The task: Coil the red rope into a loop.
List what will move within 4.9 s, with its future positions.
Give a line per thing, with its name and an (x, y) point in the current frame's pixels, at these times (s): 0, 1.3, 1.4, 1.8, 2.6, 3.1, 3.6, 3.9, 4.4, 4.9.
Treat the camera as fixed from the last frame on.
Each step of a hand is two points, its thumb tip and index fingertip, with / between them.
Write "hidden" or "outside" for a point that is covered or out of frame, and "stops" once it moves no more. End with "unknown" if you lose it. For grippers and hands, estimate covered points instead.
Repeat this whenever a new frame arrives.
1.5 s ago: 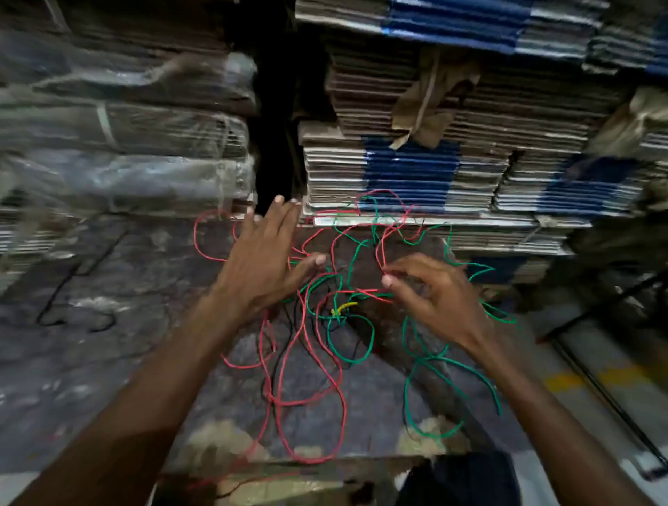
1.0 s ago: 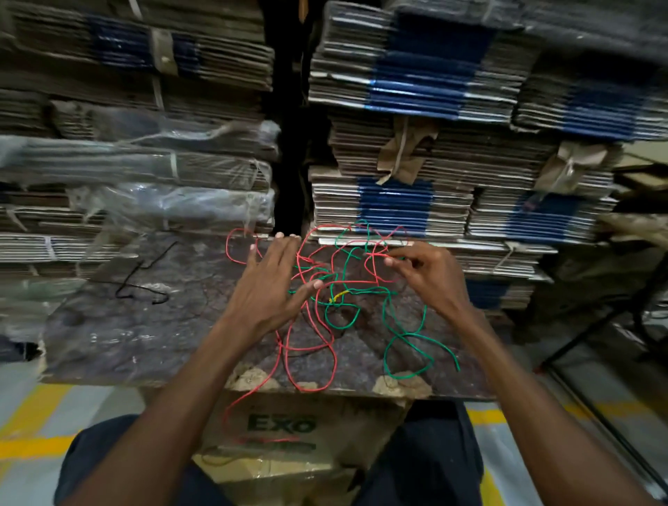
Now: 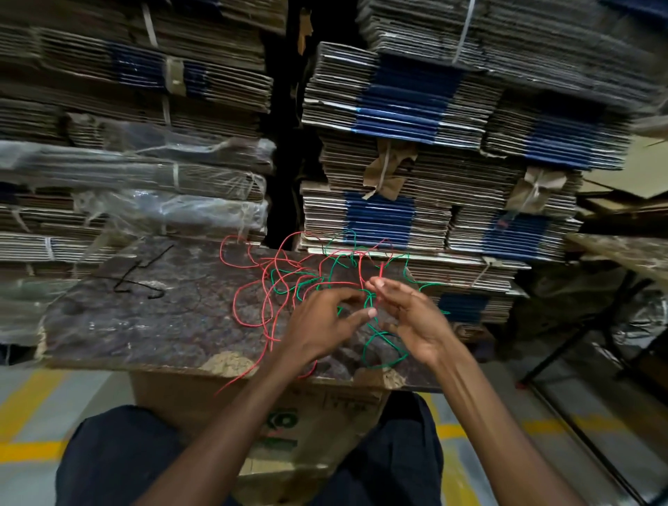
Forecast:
long red rope: (361, 278) (392, 247) (392, 245) (387, 233) (390, 241) (376, 225) (390, 204) (397, 173) (409, 169) (375, 201)
left hand: (376, 309)/(366, 298) (383, 249)/(382, 248) (382, 251)/(381, 254) (366, 260)/(355, 280) (339, 246)/(322, 252) (355, 211)/(348, 221) (364, 229)/(364, 248) (369, 242)/(365, 262) (340, 191)/(333, 199) (328, 147)/(322, 154)
right hand: (374, 290)/(367, 284) (407, 251)/(370, 268) (413, 245)/(375, 260) (483, 175)/(446, 169) (373, 256)/(374, 267) (383, 237)/(372, 257) (409, 167)/(400, 169) (419, 126)/(396, 127) (396, 187)/(395, 195) (367, 210)/(367, 230)

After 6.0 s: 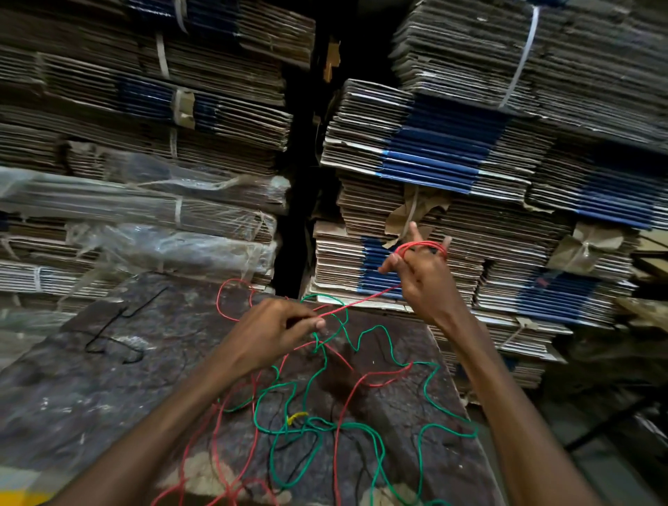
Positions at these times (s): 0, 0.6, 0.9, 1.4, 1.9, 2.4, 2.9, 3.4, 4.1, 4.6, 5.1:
long red rope: (417, 247) (387, 360) (419, 384) (415, 346) (427, 331) (412, 386) (448, 348) (420, 278) (448, 300) (486, 297) (473, 297)
second red rope: (238, 303) (238, 303) (238, 303) (238, 303) (238, 303) (238, 303) (238, 303) (238, 303) (230, 473) (204, 449) hidden
left hand: (323, 319)/(312, 327) (302, 262)/(297, 277) (313, 306)/(304, 318) (357, 403)/(333, 420) (321, 409)/(297, 423) (313, 324)/(300, 335) (325, 366)/(311, 371) (329, 382)/(320, 364) (283, 400)/(279, 361) (234, 353)/(241, 333) (331, 382)/(340, 332)
right hand: (399, 257)/(385, 271) (373, 375)/(368, 408) (430, 396)/(424, 434) (446, 313)/(440, 343) (398, 346)/(383, 355) (397, 400)/(391, 430) (488, 329)/(500, 373) (394, 289)/(359, 308) (424, 329)/(429, 330) (464, 323)/(455, 325) (450, 317)/(435, 324)

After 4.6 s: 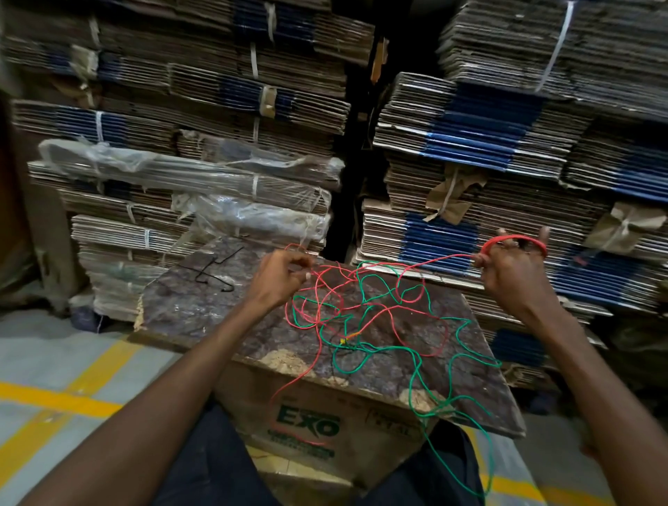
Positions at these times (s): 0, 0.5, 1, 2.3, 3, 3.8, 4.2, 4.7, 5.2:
long red rope: (511, 242) (497, 230) (505, 232) (492, 210) (466, 222) (476, 226) (470, 220) (484, 206) (477, 217)
second red rope: (311, 297) (342, 316) stops
left hand: (309, 278)/(314, 264) (383, 296)/(390, 264) (334, 247)/(331, 242) (388, 280)/(379, 278) (366, 249)/(354, 245) (380, 238)/(382, 223) (384, 260)/(376, 261) (409, 302)/(402, 295) (371, 260)/(363, 260)
right hand: (492, 264)/(484, 266) (478, 243)/(466, 256) (487, 245)/(477, 256) (527, 190)/(537, 188) (439, 240)/(442, 250) (499, 199)/(502, 204) (497, 189)/(499, 193) (516, 176)/(514, 179) (447, 230)/(449, 247)

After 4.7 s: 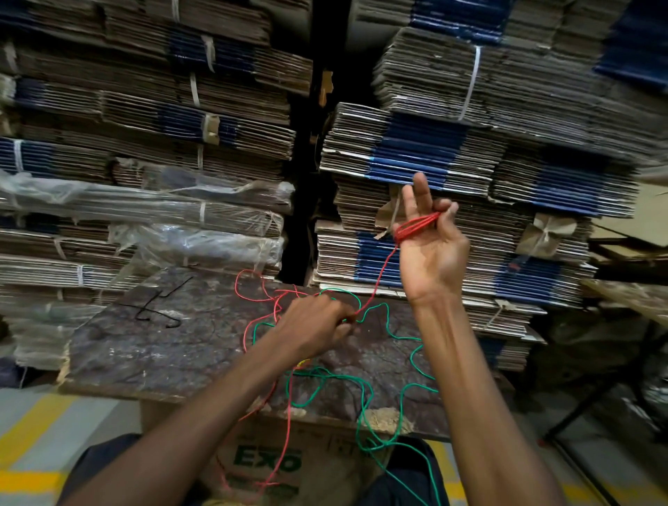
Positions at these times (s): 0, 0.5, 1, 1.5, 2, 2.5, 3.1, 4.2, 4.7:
long red rope: (416, 226) (413, 236) (405, 276) (396, 259) (398, 213) (405, 235) (384, 261) (402, 234) (379, 284)
left hand: (358, 322)/(352, 315) (318, 284)/(311, 284) (298, 245)/(295, 247) (320, 265)/(321, 267) (328, 290)/(328, 288) (294, 271)/(297, 266) (307, 259)/(304, 260) (304, 279)/(301, 277) (312, 260)/(307, 260)
right hand: (439, 199)/(437, 202) (387, 250)/(393, 265) (381, 298)/(387, 310) (411, 232)/(403, 244) (380, 211)/(365, 220) (382, 253)/(385, 260) (390, 248)/(385, 267) (377, 252)/(382, 255) (369, 293)/(369, 311)

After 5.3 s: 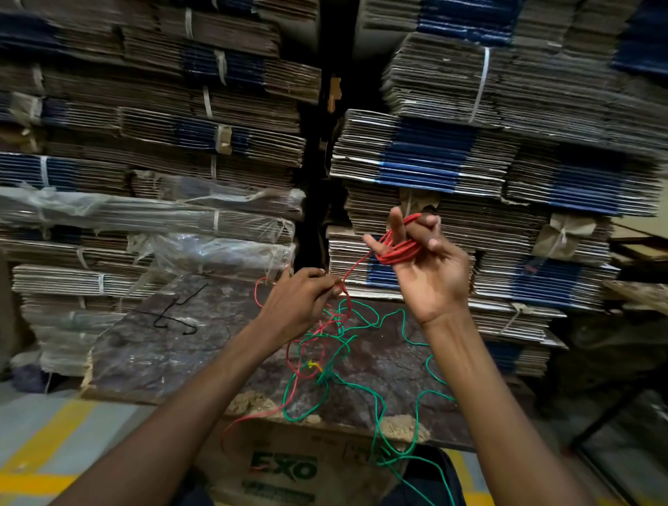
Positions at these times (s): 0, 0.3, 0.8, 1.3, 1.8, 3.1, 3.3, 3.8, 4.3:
long red rope: (402, 245) (408, 247) (468, 258) (419, 233) (469, 192) (418, 230) (441, 216) (421, 245) (384, 296)
second red rope: (303, 342) (307, 325) (286, 295) (291, 335) stops
left hand: (338, 288)/(337, 290) (322, 263)/(327, 280) (246, 260)/(256, 276) (317, 283)/(308, 262) (329, 301)/(333, 303) (327, 254)/(329, 256) (335, 289)/(335, 289) (308, 267)/(312, 267) (314, 256)/(318, 252)
right hand: (421, 222)/(425, 219) (430, 222)/(436, 219) (491, 239)/(494, 234) (443, 194)/(436, 199) (502, 153)/(495, 154) (444, 196)/(438, 199) (464, 181)/(451, 190) (397, 262)/(399, 268) (376, 303)/(371, 325)

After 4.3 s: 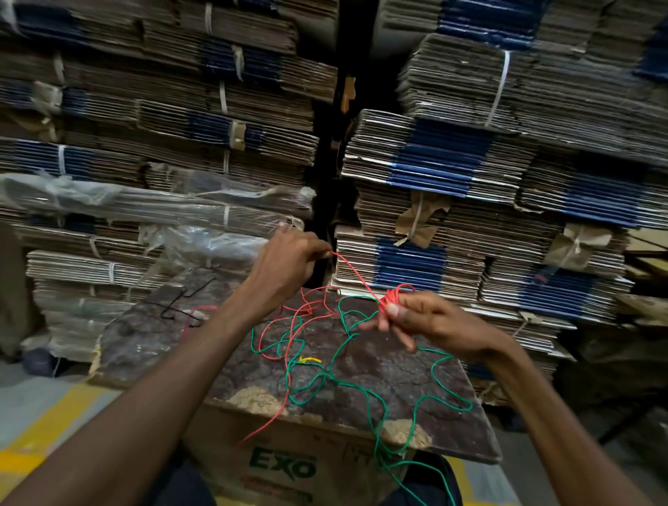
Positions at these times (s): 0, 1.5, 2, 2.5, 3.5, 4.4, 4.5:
long red rope: (392, 298) (386, 310) (415, 285) (420, 270) (383, 309) (346, 339) (337, 341)
left hand: (323, 255)/(328, 251) (346, 283)/(345, 281) (342, 296)/(341, 302) (363, 329)/(354, 330) (350, 298)/(354, 292) (343, 327)/(352, 331) (328, 328)/(340, 324)
right hand: (385, 305)/(378, 327) (381, 315)/(378, 337) (436, 257)/(429, 273) (446, 240)/(443, 242) (378, 310)/(380, 332) (361, 311)/(365, 327) (352, 311)/(351, 328)

